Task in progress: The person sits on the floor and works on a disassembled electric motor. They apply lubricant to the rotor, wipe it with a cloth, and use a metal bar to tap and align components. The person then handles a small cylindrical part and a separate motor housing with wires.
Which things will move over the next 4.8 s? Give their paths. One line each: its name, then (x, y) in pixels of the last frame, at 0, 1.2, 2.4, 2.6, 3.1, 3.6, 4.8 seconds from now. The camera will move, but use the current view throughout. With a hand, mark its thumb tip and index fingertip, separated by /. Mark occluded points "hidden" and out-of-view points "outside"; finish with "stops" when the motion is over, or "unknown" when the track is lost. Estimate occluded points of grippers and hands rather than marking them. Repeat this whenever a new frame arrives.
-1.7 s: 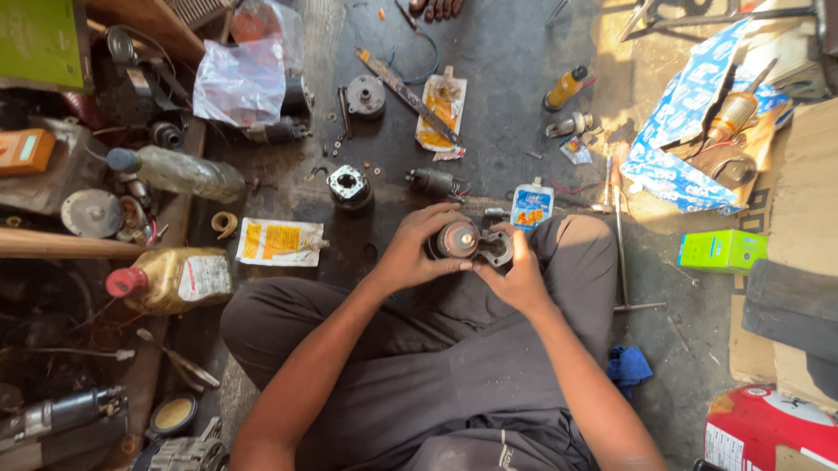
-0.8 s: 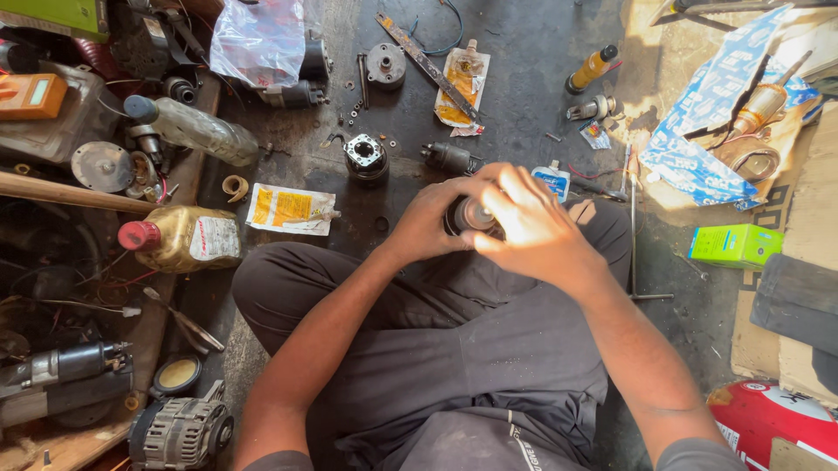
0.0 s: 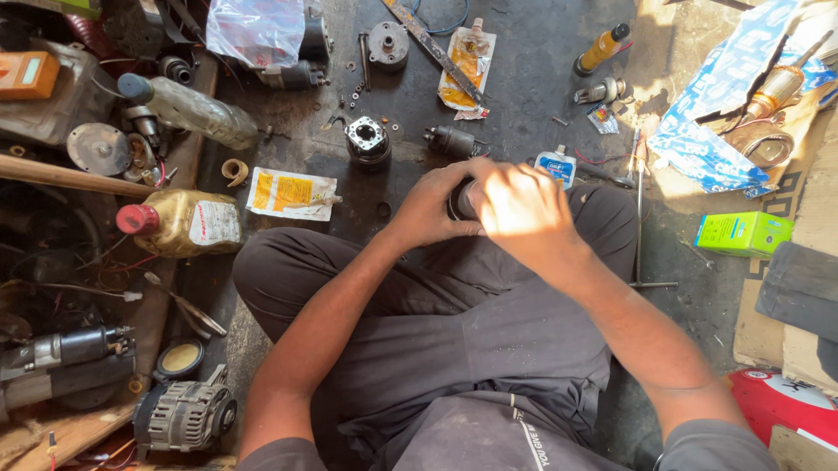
motor rotor with copper windings: (469, 200) (614, 134) (517, 95) (518, 97) (527, 104) (450, 138) (513, 174)
cast aluminium drive housing: (456, 203) (476, 201) (462, 204) stops
small amber oil bottle: (601, 50) (601, 50) (601, 50) (601, 50) (601, 50) (601, 50) (587, 173)
left hand: (487, 231)/(481, 162) (479, 238)/(472, 155) (382, 172)/(359, 174) (392, 177)/(377, 182) (544, 119)/(543, 80) (437, 109)/(445, 96) (496, 154)/(524, 134)
right hand: (472, 186)/(474, 168) (580, 142)/(633, 95) (502, 118)/(535, 111) (502, 103)/(527, 102) (525, 141)/(554, 107) (590, 54)/(629, 35) (634, 170)/(608, 140)

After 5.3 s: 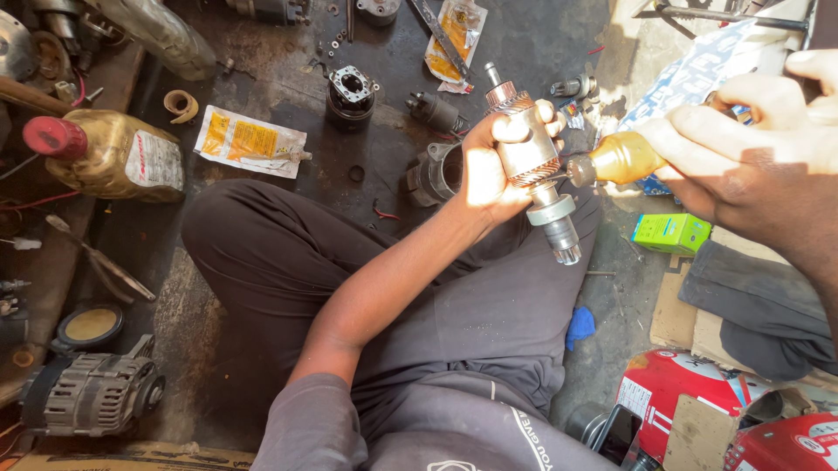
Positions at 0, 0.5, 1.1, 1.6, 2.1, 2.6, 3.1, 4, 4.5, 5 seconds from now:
motor rotor with copper windings: (529, 154) (524, 154) (508, 129) (471, 106) (486, 116) (476, 115) (467, 117) (423, 108) (437, 109) (444, 107)
small amber oil bottle: (623, 157) (621, 157) (579, 122) (532, 91) (545, 88) stops
left hand: (515, 130)/(544, 116) (513, 129)/(540, 116) (500, 106)/(525, 91) (494, 125)/(489, 91) (499, 136)/(512, 99) (465, 124)/(474, 84) (456, 118)/(477, 89) (401, 75)/(423, 73) (417, 75)/(444, 76) (430, 72)/(454, 73)
right hand: (664, 165)/(651, 132) (663, 166)/(654, 132) (554, 137)/(577, 121) (522, 109)/(551, 86) (476, 183)/(499, 152) (485, 179)/(524, 152) (478, 178)/(518, 149) (547, 204)/(569, 182) (666, 189)/(667, 190) (733, 109)/(724, 112)

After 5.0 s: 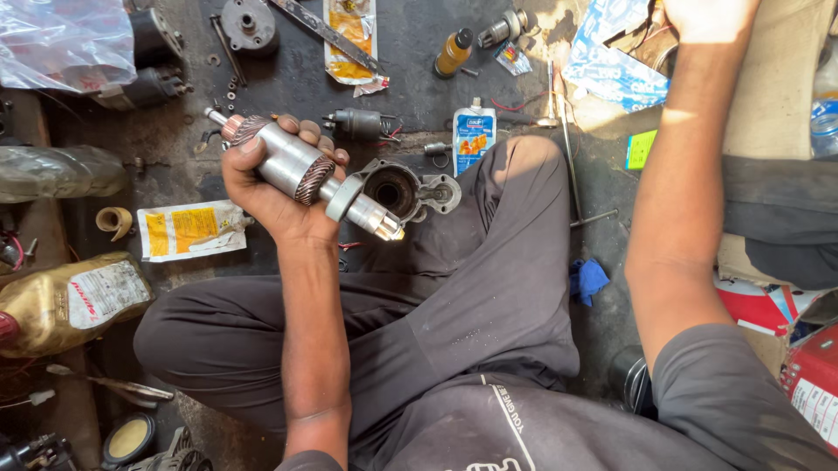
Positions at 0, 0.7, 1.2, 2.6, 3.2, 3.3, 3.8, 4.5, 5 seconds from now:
motor rotor with copper windings: (295, 166) (285, 164) (264, 166) (306, 164) (304, 160) (292, 162) (295, 163) (299, 169) (302, 168)
small amber oil bottle: (453, 52) (453, 52) (453, 52) (411, 159) (437, 57) (428, 44) stops
left hand: (255, 141)/(288, 123) (247, 141)/(284, 122) (217, 143)/(254, 125) (263, 143)/(293, 120) (257, 139)/(294, 117) (246, 140)/(285, 119) (253, 141)/(273, 111) (268, 147)/(283, 114) (268, 154)/(284, 120)
right hand: outside (583, 154)/(584, 149) (516, 115)/(518, 108) (417, 197)/(364, 176) (405, 94)/(413, 68) (401, 74)/(412, 53) (381, 218)/(383, 195) (386, 210)/(378, 199) (381, 205)/(383, 192)

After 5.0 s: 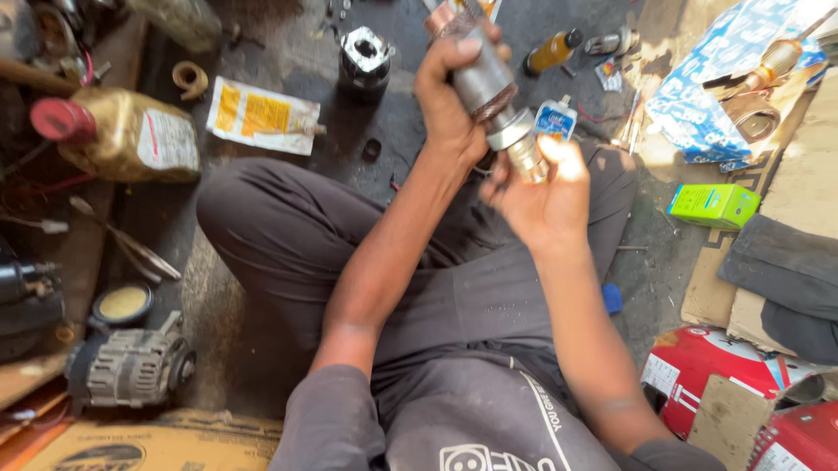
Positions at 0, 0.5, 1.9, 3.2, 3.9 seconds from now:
motor rotor with copper windings: (483, 79) (479, 75) (166, 61) (484, 68) (530, 51)
black cylindrical motor housing with wires: (364, 59) (364, 59) (364, 59) (342, 46) (321, 29)
left hand: (467, 50)/(485, 29) (467, 45)/(482, 22) (85, 60)/(137, 16) (500, 63)/(491, 45) (560, 64)/(548, 55)
right hand: (540, 140)/(540, 131) (600, 169)/(612, 162) (514, 64)/(515, 40) (334, 73)/(345, 23) (312, 66)/outside

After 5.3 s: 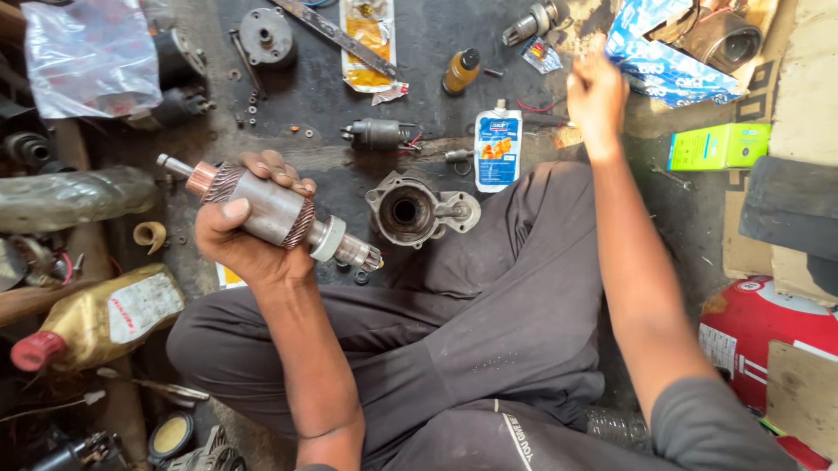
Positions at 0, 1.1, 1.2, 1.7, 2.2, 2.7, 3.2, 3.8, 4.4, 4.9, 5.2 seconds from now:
motor rotor with copper windings: (272, 212) (381, 220) (394, 208) (393, 202) (395, 203) (400, 207) (394, 205) (388, 212) (389, 212) (387, 216) (380, 224)
cast aluminium drive housing: (412, 211) (412, 211) (412, 211) (412, 211) (412, 211) (412, 211) (412, 211) (443, 201) (435, 206) (439, 200) (393, 206)
left hand: (238, 209)/(261, 176) (406, 227)/(398, 190) (428, 225)/(409, 194) (427, 226)/(405, 179) (422, 229)/(400, 194) (425, 230)/(402, 199) (422, 230)/(392, 194) (409, 231)/(380, 201) (413, 239)/(383, 189) (407, 240)/(378, 195) (397, 255)/(356, 165)
right hand: (570, 71)/(577, 64) (417, 286)/(418, 263) (418, 276)/(427, 257) (422, 215)/(431, 204) (424, 223)/(432, 216) (428, 224)/(436, 224) (433, 221)/(434, 199) (421, 212)/(421, 192) (433, 197)/(420, 186) (415, 206)/(419, 184) (458, 198)/(453, 178)

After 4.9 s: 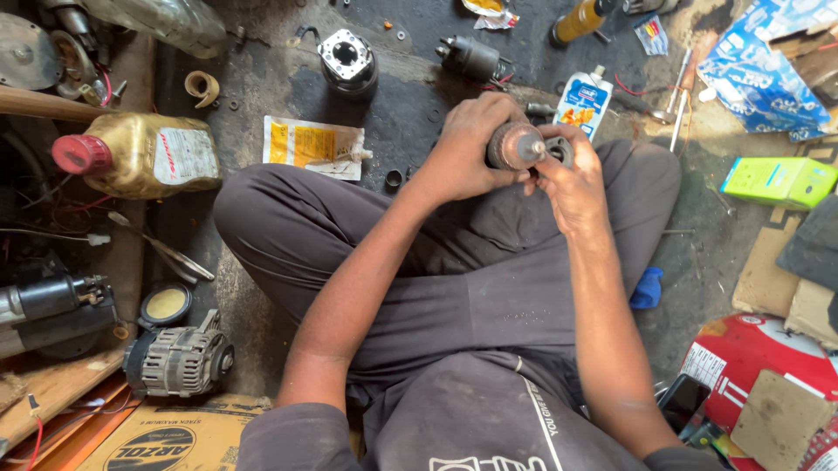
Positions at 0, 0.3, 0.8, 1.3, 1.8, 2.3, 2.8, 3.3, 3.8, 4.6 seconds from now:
motor rotor with copper windings: (515, 147) (519, 148) (515, 134) (512, 132) (512, 132) (530, 140) (515, 129) stops
cast aluminium drive housing: (543, 154) (512, 138) (497, 132) (492, 126) (492, 126) (549, 152) (495, 137) stops
small metal cylindrical plunger: (538, 110) (538, 110) (538, 110) (526, 69) (574, 72) (625, 159) (694, 288) (719, 289) (599, 225) (737, 145)
blue cloth: (646, 288) (646, 288) (646, 288) (646, 288) (646, 288) (646, 288) (646, 288) (694, 264) (613, 209) (591, 358)
left hand: (521, 178)/(518, 121) (522, 184)/(520, 80) (482, 172)/(497, 78) (338, 20)/(326, 5) (464, 99)/(462, 45) (523, 176)/(522, 96) (550, 269)/(533, 241) (626, 291)/(627, 265) (594, 225)/(611, 220) (611, 281)/(584, 262)
right hand: (534, 148)/(541, 129) (577, 153)/(574, 134) (668, 192)/(682, 196) (518, 64)/(517, 42) (558, 84)/(567, 59) (632, 162)/(640, 148) (698, 293)/(711, 282) (710, 276)/(716, 270) (603, 244)/(617, 244) (780, 131)/(737, 138)

